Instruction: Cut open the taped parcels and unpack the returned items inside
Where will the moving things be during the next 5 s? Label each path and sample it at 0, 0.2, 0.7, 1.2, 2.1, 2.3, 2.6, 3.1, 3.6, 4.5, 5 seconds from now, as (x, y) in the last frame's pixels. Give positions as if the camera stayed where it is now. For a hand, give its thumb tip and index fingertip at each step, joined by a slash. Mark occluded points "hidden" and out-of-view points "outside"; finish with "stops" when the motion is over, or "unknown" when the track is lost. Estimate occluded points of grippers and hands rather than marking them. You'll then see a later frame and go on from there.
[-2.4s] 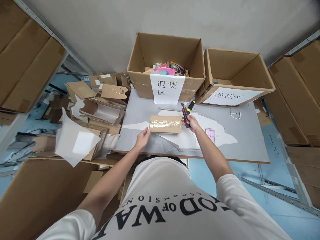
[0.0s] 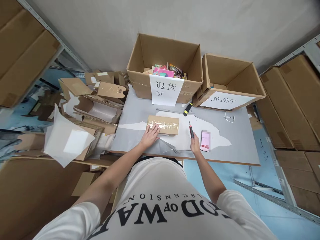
red and black utility knife: (191, 131) (187, 133) (185, 135) (182, 141) stops
left hand: (158, 137)/(161, 128) (158, 141)/(160, 131) (160, 143)/(160, 130) (161, 144)/(160, 131) unknown
right hand: (193, 138)/(192, 132) (186, 139)/(188, 134) (184, 144)/(186, 138) (169, 126)/(168, 118) (171, 121)/(169, 119) (170, 119)/(169, 118) (170, 111)/(170, 114) (172, 114)/(170, 112) (166, 134)/(167, 126) (167, 134)/(164, 134) (169, 137)/(169, 128)

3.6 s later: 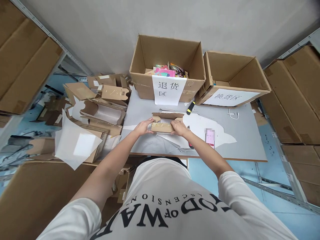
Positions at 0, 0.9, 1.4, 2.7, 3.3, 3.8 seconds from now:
left hand: (154, 134)/(155, 120) (153, 132)/(154, 120) (153, 126)/(157, 120) (172, 123)/(177, 124) (162, 128)/(162, 127) (160, 133)/(157, 123)
right hand: (171, 134)/(171, 126) (172, 134)/(169, 134) (174, 136)/(174, 127) (177, 138)/(172, 136) (176, 131)/(173, 131) (173, 134)/(180, 124)

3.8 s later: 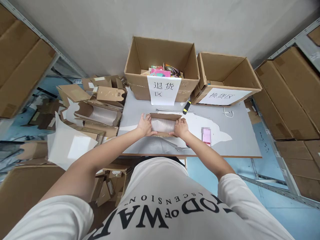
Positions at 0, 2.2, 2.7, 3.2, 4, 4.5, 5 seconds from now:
long taped cardboard parcel: (163, 125) (163, 128) hidden hidden (155, 125) stops
white foam wrapping sleeve: (163, 126) hidden hidden (169, 121) (167, 120) (172, 119) (173, 126)
orange picture booklet: hidden hidden hidden (174, 119) (167, 120) (167, 122) (168, 124)

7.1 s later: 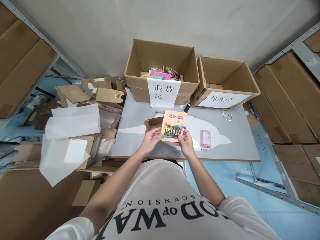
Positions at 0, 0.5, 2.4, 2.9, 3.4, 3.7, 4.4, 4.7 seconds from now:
long taped cardboard parcel: (156, 125) (156, 125) (156, 125) (156, 125) (166, 127) (166, 128) (144, 131) (104, 134)
orange picture booklet: (174, 127) (172, 129) (217, 87) (217, 90) hidden hidden hidden hidden
left hand: (162, 134)/(163, 128) (165, 136)/(166, 131) (156, 138)/(156, 135) (142, 140)/(141, 134) (153, 144)/(152, 139) (154, 144)/(153, 140) (137, 151)/(135, 145) (103, 162)/(99, 155)
right hand: (179, 136)/(180, 131) (180, 139)/(178, 133) (223, 85)/(224, 84) (224, 87)/(224, 84) (178, 139)/(177, 132) (176, 139)/(175, 136) (161, 139)/(159, 136) (131, 145)/(129, 138)

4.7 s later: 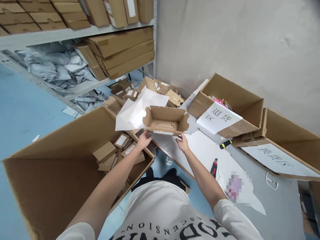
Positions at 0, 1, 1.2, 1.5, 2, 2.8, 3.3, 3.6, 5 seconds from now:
long taped cardboard parcel: (166, 120) (136, 85) (139, 91) stops
left hand: (152, 138)/(151, 131) (128, 101)/(125, 94) (124, 97)/(121, 91) (110, 112)/(104, 106) (61, 166)/(52, 167) (55, 197)/(56, 194) (73, 190)/(73, 190) (81, 190)/(83, 191) (128, 157)/(132, 158)
right hand: (177, 139)/(176, 134) (149, 96)/(152, 88) (147, 92)/(148, 83) (144, 95)/(144, 85) (116, 123)/(111, 113) (119, 154)/(118, 145) (125, 152)/(124, 146) (125, 156)/(125, 151) (143, 153)/(144, 154)

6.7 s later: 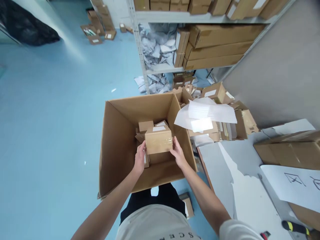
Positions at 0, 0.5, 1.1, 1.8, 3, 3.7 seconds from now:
small taped cardboard parcel: (158, 140) (176, 178) outside (287, 222) (292, 221) (276, 219)
right hand: (170, 150)/(174, 137) (189, 223)/(200, 187) outside outside (274, 219)/(292, 217) outside

